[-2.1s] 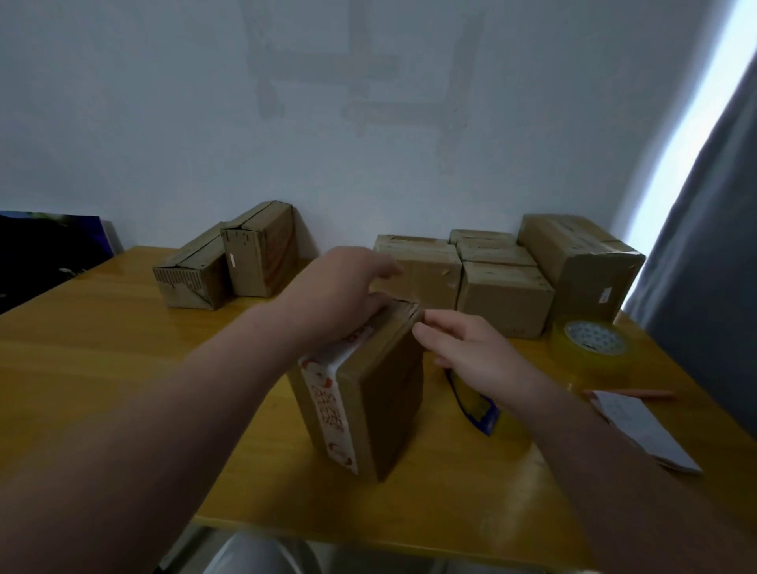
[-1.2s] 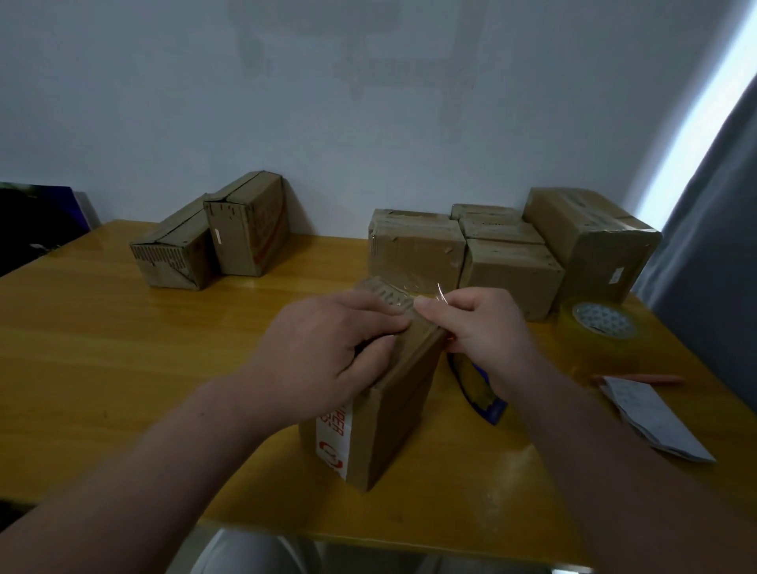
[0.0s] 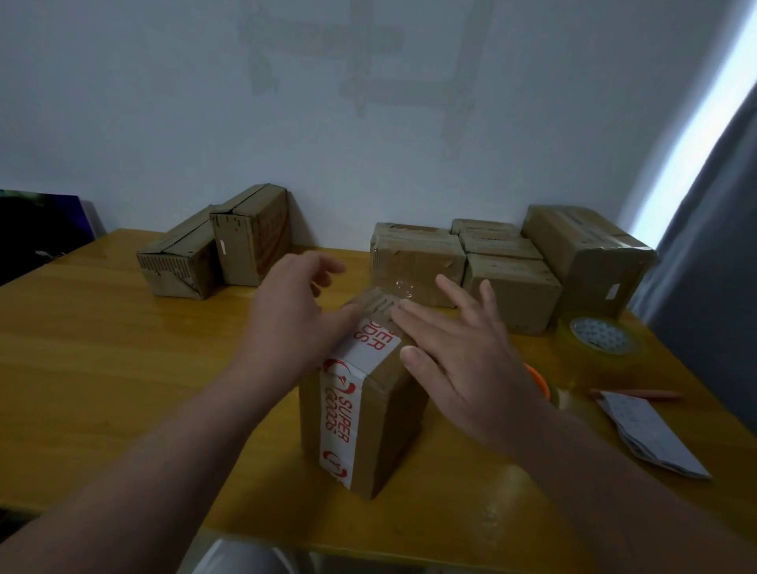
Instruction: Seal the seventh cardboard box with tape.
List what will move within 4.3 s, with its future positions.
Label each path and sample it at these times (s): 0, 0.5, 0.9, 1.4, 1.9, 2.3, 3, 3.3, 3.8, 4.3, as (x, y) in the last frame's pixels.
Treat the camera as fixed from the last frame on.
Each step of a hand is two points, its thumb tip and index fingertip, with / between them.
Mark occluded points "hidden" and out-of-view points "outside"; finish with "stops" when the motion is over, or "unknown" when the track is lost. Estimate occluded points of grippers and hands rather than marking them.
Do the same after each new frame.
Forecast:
small cardboard box with white and red SUPER GOODS tape: (364, 396) (369, 395) (371, 400) (359, 397) (375, 327) (395, 383) stops
left hand: (364, 304)/(354, 268) (383, 306)/(395, 281) (381, 315)/(409, 294) (385, 298)/(384, 302) (367, 250)/(364, 260) (380, 347)/(380, 348) (371, 459)/(384, 347) (371, 461)/(382, 349) (369, 473)/(380, 347) (368, 467)/(382, 344)
right hand: (405, 336)/(395, 306) (410, 342)/(394, 302) (411, 346)/(391, 302) (412, 323)/(428, 268) (416, 283)/(436, 233) (391, 400)/(392, 287) (409, 481)/(370, 382) (412, 464)/(372, 377) (388, 468)/(350, 385) (374, 467)/(335, 381)

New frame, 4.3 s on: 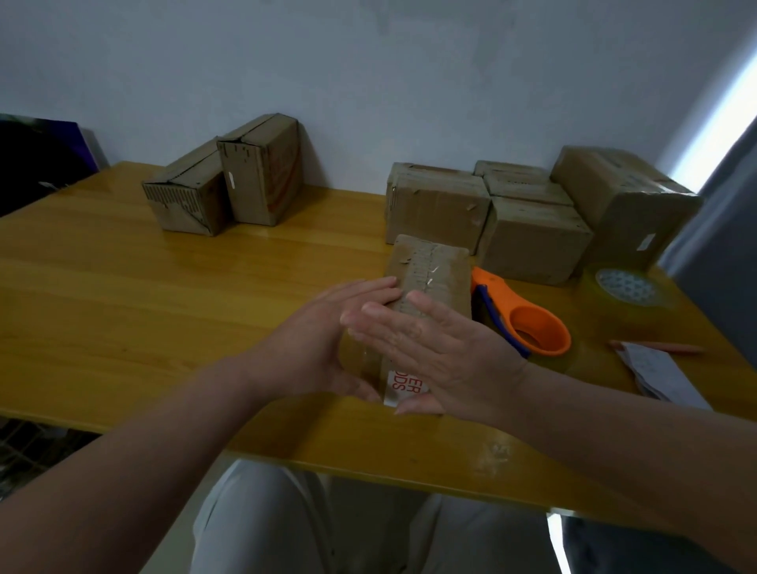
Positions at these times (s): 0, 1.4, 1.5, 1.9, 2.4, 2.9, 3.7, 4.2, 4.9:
small cardboard box with white and red SUPER GOODS tape: (416, 322) (424, 320) (405, 319) (396, 317) (398, 307) (416, 303) (380, 281) stops
orange and blue tape dispenser: (520, 320) (520, 320) (520, 320) (515, 321) (515, 293) (522, 310) (512, 263) (486, 270) (526, 293)
left hand: (385, 399)/(404, 280) (416, 343)/(409, 272) (436, 282)/(402, 261) (445, 305)/(407, 239) (374, 300)/(449, 262) (444, 300)/(452, 263) (411, 204)/(410, 236) (367, 234)/(369, 246) (317, 257)/(316, 275)
right hand: (390, 401)/(354, 314) (487, 364)/(458, 343) (478, 377)/(433, 334) (484, 316)/(505, 295) (517, 278)/(511, 259) (508, 309)/(529, 280) (508, 296)/(519, 217) (494, 300)/(478, 210) (539, 313)/(503, 244)

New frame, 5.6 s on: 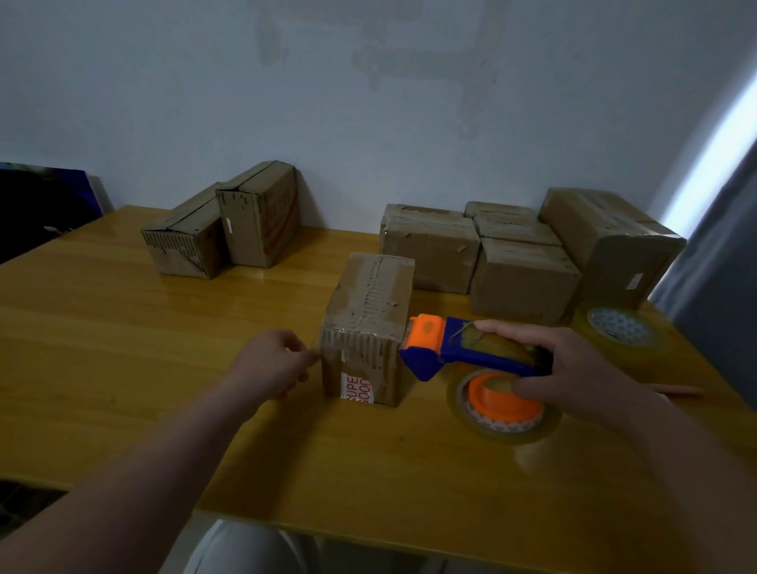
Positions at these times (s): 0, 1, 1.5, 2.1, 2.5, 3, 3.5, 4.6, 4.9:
small cardboard box with white and red SUPER GOODS tape: (368, 329) (370, 329) (368, 326) (384, 328) (380, 328) (377, 331) (374, 330) (408, 400) (409, 403)
orange and blue tape dispenser: (487, 369) (475, 381) (480, 387) (549, 403) (495, 397) (530, 422) (520, 378) (556, 389) (556, 389)
left hand: (315, 345)/(311, 354) (358, 347)/(346, 268) (381, 358)/(417, 292) (384, 351)/(421, 300) (380, 348)/(417, 300) (382, 345)/(419, 298) (378, 324)/(398, 306) (446, 301)/(419, 301) (461, 382)/(475, 317)
right hand: (500, 390)/(467, 322) (485, 402)/(463, 333) (484, 404)/(466, 334) (538, 408)/(505, 343) (480, 389)/(442, 341) (496, 401)/(470, 357) (508, 386)/(487, 332) (430, 289)/(433, 281) (451, 289)/(407, 281)

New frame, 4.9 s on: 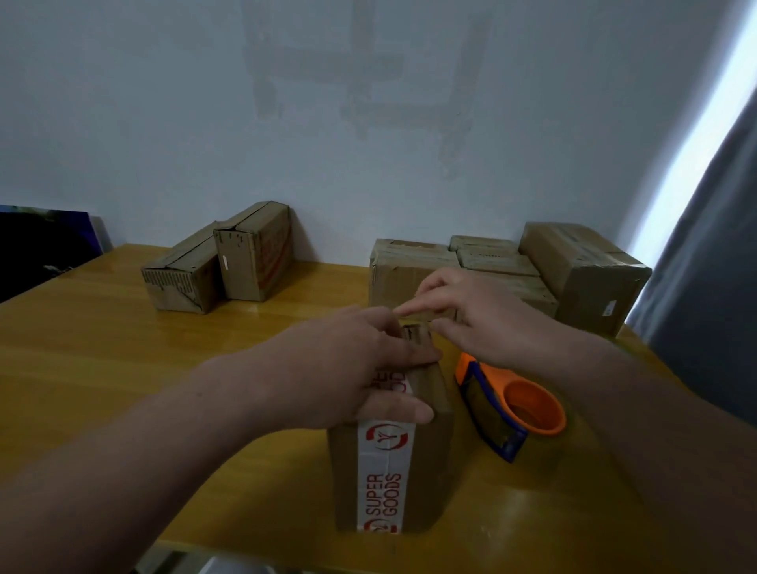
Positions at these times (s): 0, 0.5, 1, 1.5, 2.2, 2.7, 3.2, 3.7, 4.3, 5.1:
small cardboard box with white and red SUPER GOODS tape: (390, 428) (365, 414) (368, 409) (370, 410) (370, 409) (370, 407) (370, 407) (361, 406) (357, 409) (386, 391)
left hand: (435, 406)/(451, 346) (412, 384)/(409, 368) (397, 371)/(414, 343) (398, 363)/(409, 348) (399, 367)/(401, 359) (398, 362)/(405, 357) (403, 339)/(395, 360) (364, 323)/(385, 296) (355, 331)/(392, 325) (327, 394)/(369, 342)
right hand: (430, 320)/(389, 314) (412, 344)/(412, 346) (426, 326)/(424, 333) (462, 370)/(468, 325) (425, 378)/(424, 333) (413, 332)/(421, 327) (426, 299)/(437, 348) (397, 322)/(384, 306) (414, 317)/(431, 292) (384, 452)/(374, 343)

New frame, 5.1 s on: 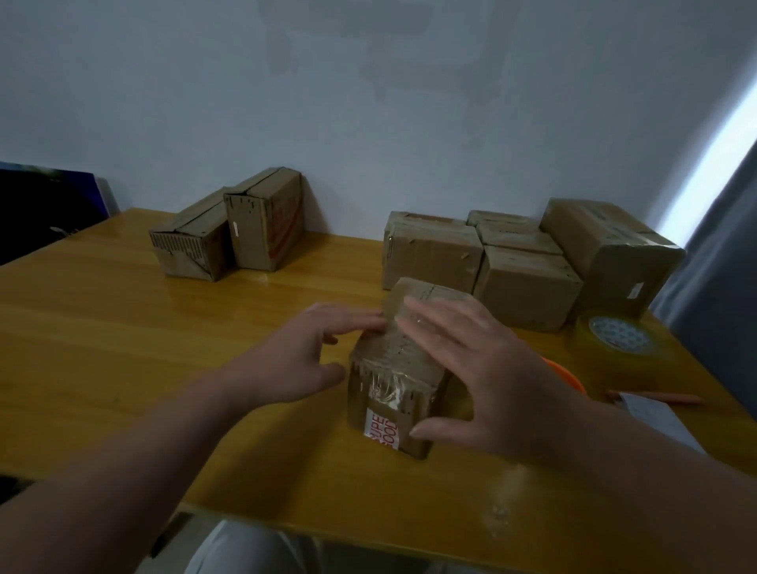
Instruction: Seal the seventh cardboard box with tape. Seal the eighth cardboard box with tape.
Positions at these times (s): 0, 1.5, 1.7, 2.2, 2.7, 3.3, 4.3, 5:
small cardboard box with white and red SUPER GOODS tape: (408, 365) (404, 364) (407, 362) (391, 342) (432, 285) (428, 275) (434, 279) (434, 279)
orange and blue tape dispenser: (556, 378) (556, 378) (556, 378) (556, 378) (556, 378) (556, 378) (556, 378) (516, 384)
cardboard box with red Chinese print and stripe: (265, 219) (265, 219) (265, 219) (265, 219) (265, 219) (265, 219) (288, 270) (365, 352)
left hand: (345, 366)/(390, 314) (317, 360)/(395, 320) (327, 369)/(398, 320) (390, 376)/(364, 285) (378, 286)/(361, 229) (317, 253)/(312, 223) (259, 255)/(262, 222) (295, 327)/(324, 301)
right hand: (406, 426)/(397, 313) (418, 469)/(384, 374) (430, 481)/(396, 403) (399, 368)/(386, 316) (417, 290)/(379, 235) (371, 248)/(381, 234) (361, 221)/(366, 206) (499, 323)/(500, 335)

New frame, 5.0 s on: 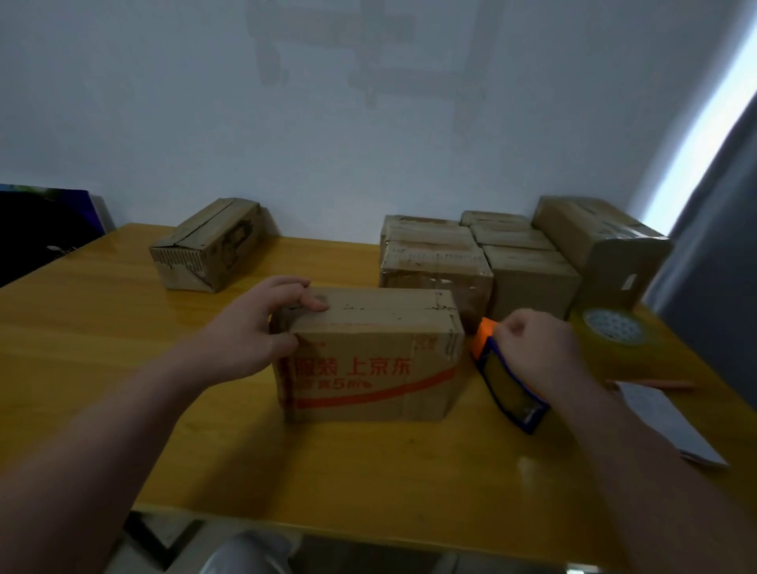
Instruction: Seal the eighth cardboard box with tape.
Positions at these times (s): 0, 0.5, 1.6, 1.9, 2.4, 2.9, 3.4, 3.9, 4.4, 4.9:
orange and blue tape dispenser: (516, 379) (517, 321) (417, 256) (410, 256) (425, 268) (415, 269) (416, 273) (421, 273) (440, 273) (549, 297)
cardboard box with red Chinese print and stripe: (369, 355) (380, 357) (398, 361) (398, 361) (398, 361) (398, 361) (396, 359) (398, 360) (404, 362) (408, 362)
left hand: (300, 334)/(327, 308) (331, 304)/(338, 315) (330, 235)/(350, 272) (334, 265)/(340, 266) (291, 282)/(291, 294) (311, 305)/(309, 324) (328, 301)/(328, 275) (341, 316)/(353, 314) (377, 313)/(382, 295) (382, 324)/(348, 269)
right hand: (497, 320)/(498, 332) (520, 324)/(523, 288) (437, 268)/(416, 210) (428, 268)/(400, 210) (430, 265)/(390, 228) (415, 262)/(379, 230) (417, 262)/(381, 230) (417, 259)/(384, 226) (419, 264)/(395, 219) (532, 287)/(499, 244)

